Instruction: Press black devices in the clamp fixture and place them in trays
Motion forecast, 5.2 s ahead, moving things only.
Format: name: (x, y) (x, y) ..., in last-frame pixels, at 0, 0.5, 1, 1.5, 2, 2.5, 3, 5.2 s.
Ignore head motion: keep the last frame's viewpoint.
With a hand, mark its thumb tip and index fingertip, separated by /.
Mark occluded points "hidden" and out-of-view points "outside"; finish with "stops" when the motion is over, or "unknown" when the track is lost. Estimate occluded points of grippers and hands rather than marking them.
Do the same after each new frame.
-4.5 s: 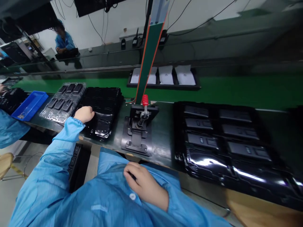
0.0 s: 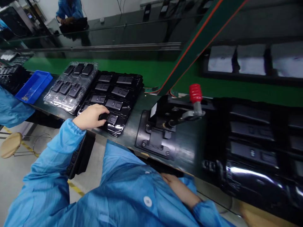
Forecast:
black rectangular device: (110, 119) (109, 117) (129, 137) (156, 148) (158, 146) (157, 141) (158, 141) hidden
left hand: (104, 119)/(109, 114) (106, 121)/(110, 113) (127, 144)/(130, 131) (154, 153)/(156, 142) (155, 155)/(155, 141) (152, 149)/(154, 138) (154, 148)/(154, 139) (231, 204)/(194, 179)

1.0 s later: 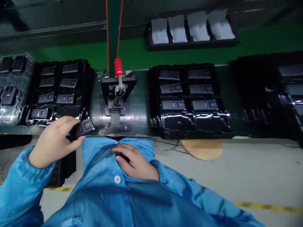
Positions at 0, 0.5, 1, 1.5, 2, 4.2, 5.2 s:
black rectangular device: (83, 128) (110, 127) (114, 124) (115, 120) (116, 120) hidden hidden
left hand: (82, 135)/(82, 122) (111, 132)/(109, 123) (114, 133)/(112, 121) (113, 129)/(112, 119) (115, 127)/(113, 119) (146, 150)/(132, 141) unknown
right hand: (117, 157)/(111, 151) (115, 150)/(114, 136) (118, 140)/(116, 127) (118, 129)/(118, 117) (120, 126)/(118, 115) (99, 95)/(99, 93) unknown

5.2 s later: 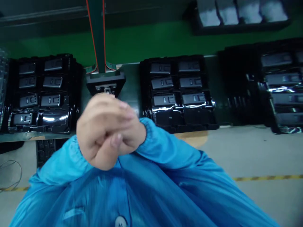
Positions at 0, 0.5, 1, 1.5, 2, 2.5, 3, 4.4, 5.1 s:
black rectangular device: hidden hidden hidden (109, 118) (107, 117) (114, 136) (129, 136) (163, 141) (215, 123)

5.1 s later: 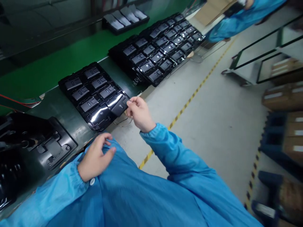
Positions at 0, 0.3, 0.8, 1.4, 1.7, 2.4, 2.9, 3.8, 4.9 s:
black rectangular device: (120, 105) (118, 99) (117, 103) stops
black rectangular device: outside outside outside outside outside outside (37, 177) (51, 154) (57, 149)
left hand: (114, 148)/(112, 138) (119, 177)/(123, 177) outside outside outside outside (38, 184)/(31, 173) (54, 159)/(46, 150) (58, 156)/(51, 148)
right hand: (126, 101)/(130, 103) (125, 96)/(128, 98) (132, 91)/(130, 95) (76, 163)/(79, 165) (72, 168)/(77, 171) (71, 172)/(74, 175) (57, 189)/(37, 185) (57, 162)/(50, 150) (61, 154)/(57, 143)

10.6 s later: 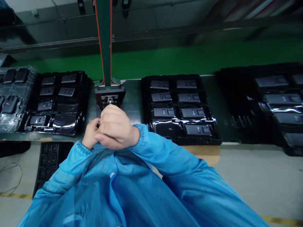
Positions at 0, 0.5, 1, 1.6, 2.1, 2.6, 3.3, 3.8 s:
black rectangular device: (108, 124) (108, 124) (108, 124) (111, 127) (114, 142) (137, 150) (253, 187) (282, 195)
red-handled clamp lever: hidden hidden (116, 86) (108, 78) (108, 78) (108, 78) (108, 78) hidden
right hand: (94, 138)/(100, 134) (97, 141)/(107, 135) (103, 89)/(100, 94) (138, 113)/(135, 117) (116, 136)/(117, 131) (127, 140)/(128, 136) (189, 161)/(183, 155) (195, 163)/(188, 158)

